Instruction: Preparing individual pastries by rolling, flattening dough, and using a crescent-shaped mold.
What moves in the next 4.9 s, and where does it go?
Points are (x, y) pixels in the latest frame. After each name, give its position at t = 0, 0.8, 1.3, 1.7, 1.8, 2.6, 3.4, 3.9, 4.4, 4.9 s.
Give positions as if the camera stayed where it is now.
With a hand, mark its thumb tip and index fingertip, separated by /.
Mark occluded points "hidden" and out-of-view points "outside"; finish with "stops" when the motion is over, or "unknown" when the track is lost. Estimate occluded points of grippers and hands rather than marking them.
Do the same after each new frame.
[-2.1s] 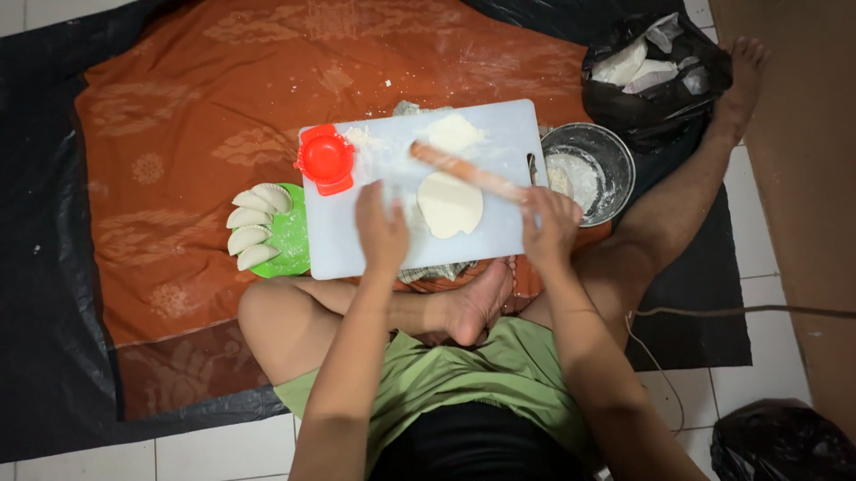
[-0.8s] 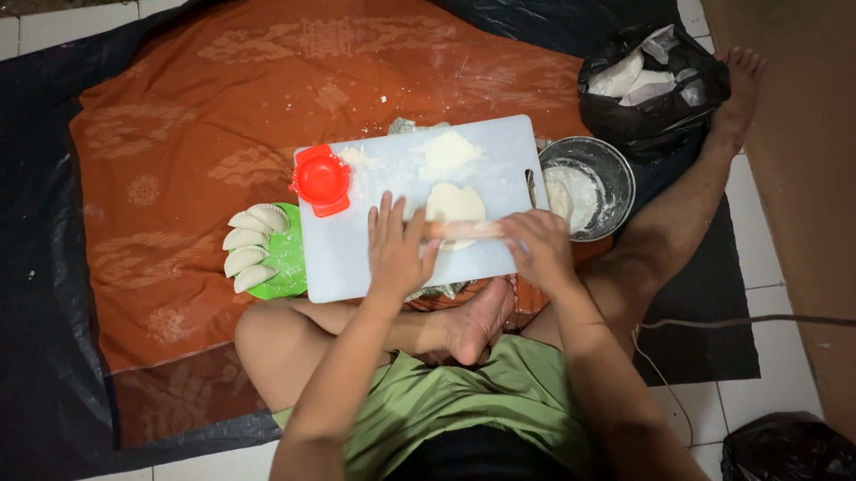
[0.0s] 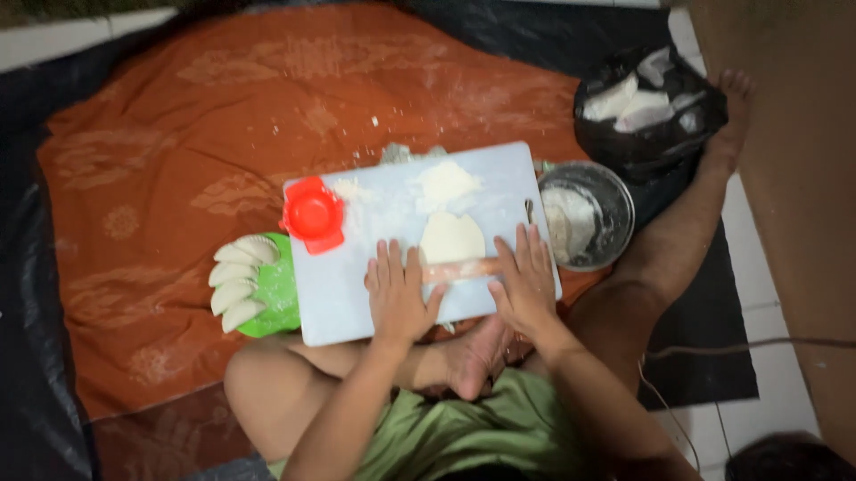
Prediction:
wooden rolling pin: (457, 271) (457, 244) (452, 262) (495, 215) (505, 207) (557, 200) (461, 289) (449, 254) (449, 230) (444, 281)
dough wrapper: (452, 244) (452, 244) (452, 244) (452, 244) (452, 244) (464, 226) (447, 260) stops
left hand: (446, 285)/(412, 250) (441, 241)/(411, 209) (435, 268)/(407, 232) (467, 283)/(457, 250) (465, 277)/(459, 244) (472, 243)/(468, 240) (432, 274)/(416, 247) (422, 220)/(396, 196) (418, 186)/(381, 149) (413, 278)/(385, 242)
right hand: (489, 280)/(496, 240) (489, 228)/(501, 197) (481, 270)/(491, 239) (531, 250)/(542, 231) (536, 248)/(548, 228) (549, 254)/(552, 223) (501, 291)/(488, 285) (476, 216)/(480, 188) (483, 161)/(488, 139) (486, 284)/(475, 275)

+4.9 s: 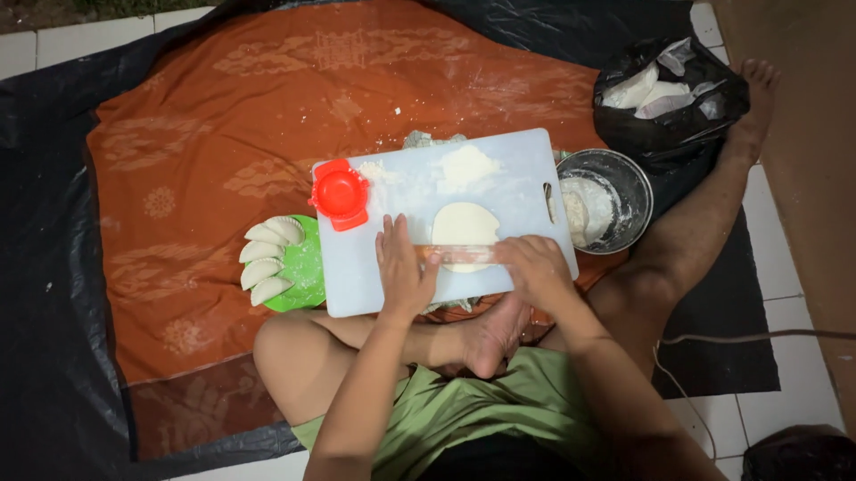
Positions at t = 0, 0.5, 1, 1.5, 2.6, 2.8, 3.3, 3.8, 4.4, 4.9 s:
wooden rolling pin: (468, 254) (470, 166) (475, 160) stops
dough wrapper: (465, 235) (465, 235) (487, 230) (522, 230) (510, 239) (492, 236) (464, 221) (462, 218) (462, 219) (460, 231)
red dumpling mold: (340, 194) (340, 194) (340, 194) (340, 178) (473, 236) (473, 236) (473, 236) (473, 236) (473, 236) (467, 247)
left hand: (436, 253)/(407, 220) (471, 236)/(446, 202) (488, 215)/(482, 210) (329, 176)/(293, 180) (490, 246)/(480, 234) (469, 234)/(460, 220) (441, 225)/(425, 209) (433, 225)/(423, 210) (414, 222)/(407, 215) (441, 238)/(429, 227)
right hand: (506, 262)/(495, 253) (507, 181)/(497, 168) (528, 237)/(511, 229) (582, 206)/(535, 197) (535, 224)/(530, 198) (517, 221)/(527, 195) (492, 216)/(506, 188) (488, 216)/(496, 198) (444, 275)/(440, 242) (487, 250)/(475, 242)

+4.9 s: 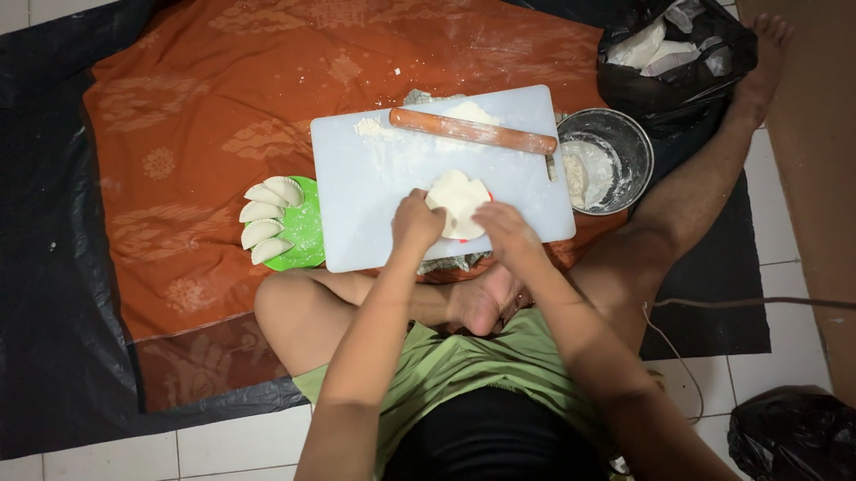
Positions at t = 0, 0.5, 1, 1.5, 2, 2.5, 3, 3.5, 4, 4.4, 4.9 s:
red dumpling mold: (459, 214) (473, 211) (472, 211) (474, 217) (473, 221) (472, 215) (470, 209) (468, 211) (472, 209) (477, 210) (472, 216)
left hand: (439, 213)/(427, 202) (451, 214)/(434, 198) (457, 211)/(449, 202) (462, 205)/(455, 202) (456, 208)/(449, 204) (454, 216)/(437, 204) (447, 208)/(433, 196) (443, 202)/(431, 194) (446, 203)/(437, 197) (457, 206)/(446, 199) (449, 205)/(443, 201)
right hand: (485, 225)/(473, 217) (471, 204)/(476, 170) (470, 204)/(476, 188) (471, 209)/(479, 181) (468, 210)/(485, 176) (468, 221)/(480, 176) (465, 231)/(480, 169) (472, 219)/(482, 176) (471, 210)/(472, 194) (469, 209)/(470, 200) (473, 211)/(477, 183)

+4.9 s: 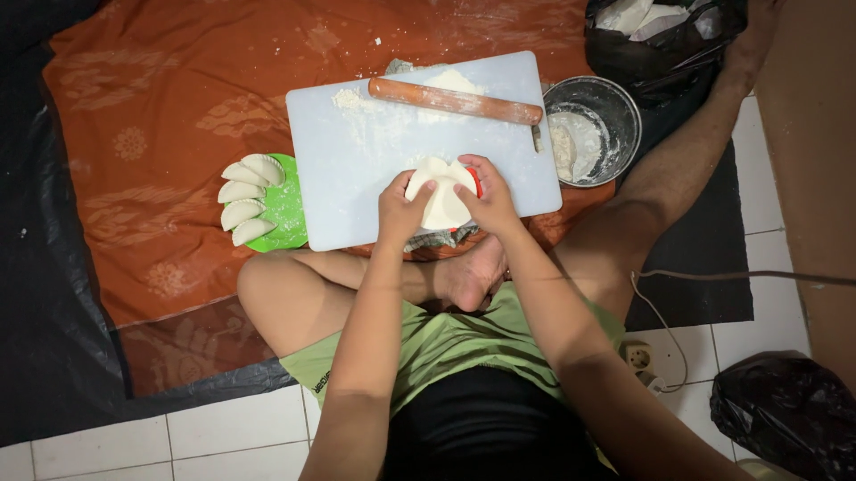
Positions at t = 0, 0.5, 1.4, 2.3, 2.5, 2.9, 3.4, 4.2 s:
left hand: (432, 182)/(427, 177) (425, 182)/(421, 173) (451, 199)/(417, 169) (422, 185)/(412, 174) (433, 189)/(420, 179) stops
right hand: (457, 188)/(461, 158) (456, 193)/(470, 147) (450, 209)/(465, 150) (465, 182)/(472, 146) (450, 186)/(473, 149) (455, 190)/(472, 150) (456, 188)/(472, 151) (454, 195)/(471, 148)

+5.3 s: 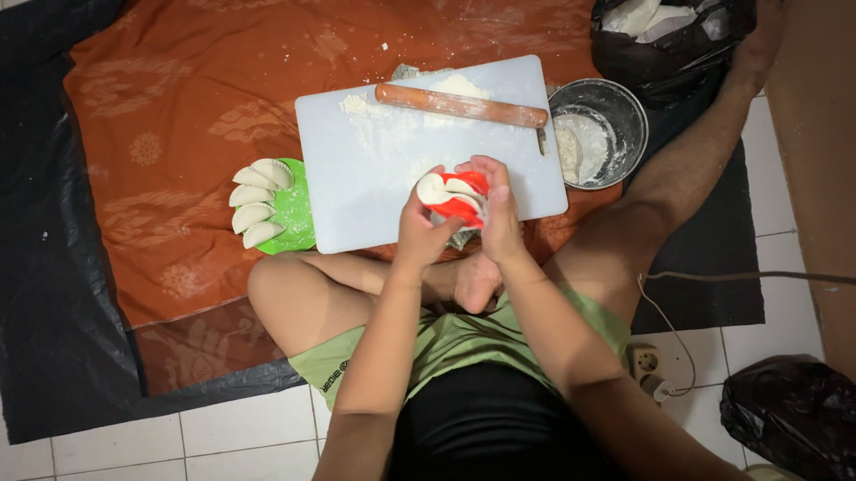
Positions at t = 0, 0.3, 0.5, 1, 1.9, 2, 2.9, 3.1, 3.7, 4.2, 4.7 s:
dough wrapper: (448, 194) (467, 201) (472, 193) (467, 190) hidden hidden hidden hidden (482, 176) (449, 199) (259, 189)
red dumpling mold: (457, 198) (478, 198) (482, 190) (474, 186) (414, 166) (405, 159) (452, 184) (458, 173) (471, 176) (454, 187) (445, 200)
curved dough scrap: hidden hidden hidden hidden (481, 179) (474, 173) (491, 153) stops
left hand: (471, 222)/(439, 170) (497, 215)/(477, 191) (497, 200)/(479, 187) (484, 196)/(468, 185) (424, 174)/(397, 154) (407, 167)/(391, 148) (445, 174)/(393, 140) (458, 175)/(416, 151) (417, 179)/(397, 165) (469, 192)/(450, 177) (281, 190)/(252, 190)
right hand: (509, 188)/(474, 157) (546, 158)/(486, 184) (551, 139)/(500, 175) (492, 190)/(477, 144) (495, 174)/(498, 170) (493, 166)/(494, 164) (469, 177)/(466, 183) (467, 177)/(471, 182) (513, 178)/(504, 177) (488, 195)/(475, 188) (484, 202)/(474, 198)

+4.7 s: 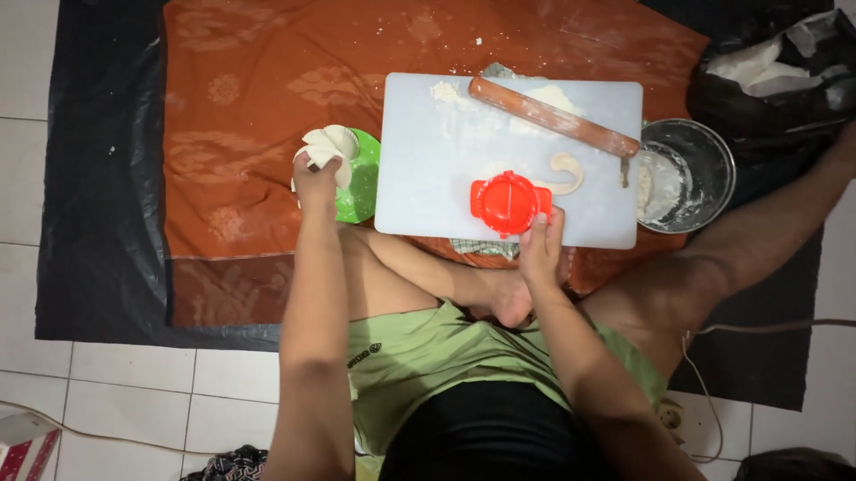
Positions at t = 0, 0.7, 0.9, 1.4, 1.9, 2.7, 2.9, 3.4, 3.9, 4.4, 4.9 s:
dough wrapper: (321, 150) (353, 143) (359, 139) (359, 139) (359, 139) hidden hidden hidden hidden hidden hidden
red dumpling mold: (510, 203) (493, 196) (494, 198) (486, 215) (447, 126) stops
curved dough scrap: (568, 174) (568, 174) (568, 174) (568, 174) (544, 161) (578, 179) (582, 178) (582, 183) stops
large dough lump: (645, 186) (645, 186) (645, 186) (645, 186) (645, 186) (619, 175) (627, 181) (644, 214) (665, 179) (657, 184) (657, 178)
left hand: (337, 154)/(308, 148) (362, 162)/(350, 145) (354, 161)/(339, 150) (482, 206)/(481, 190) (445, 166)/(413, 144) (585, 192)/(576, 168) (588, 191)/(579, 166) (586, 193)/(580, 170) stops
right hand: (545, 213)/(535, 207) (532, 206)/(519, 204) (534, 203)/(518, 203) (518, 211)/(506, 207) (540, 171)/(546, 149) (614, 181)/(629, 160) (617, 186)/(628, 176) (652, 199)/(661, 189) (668, 186)/(686, 164) (678, 183)/(681, 165) (679, 175)/(697, 167)

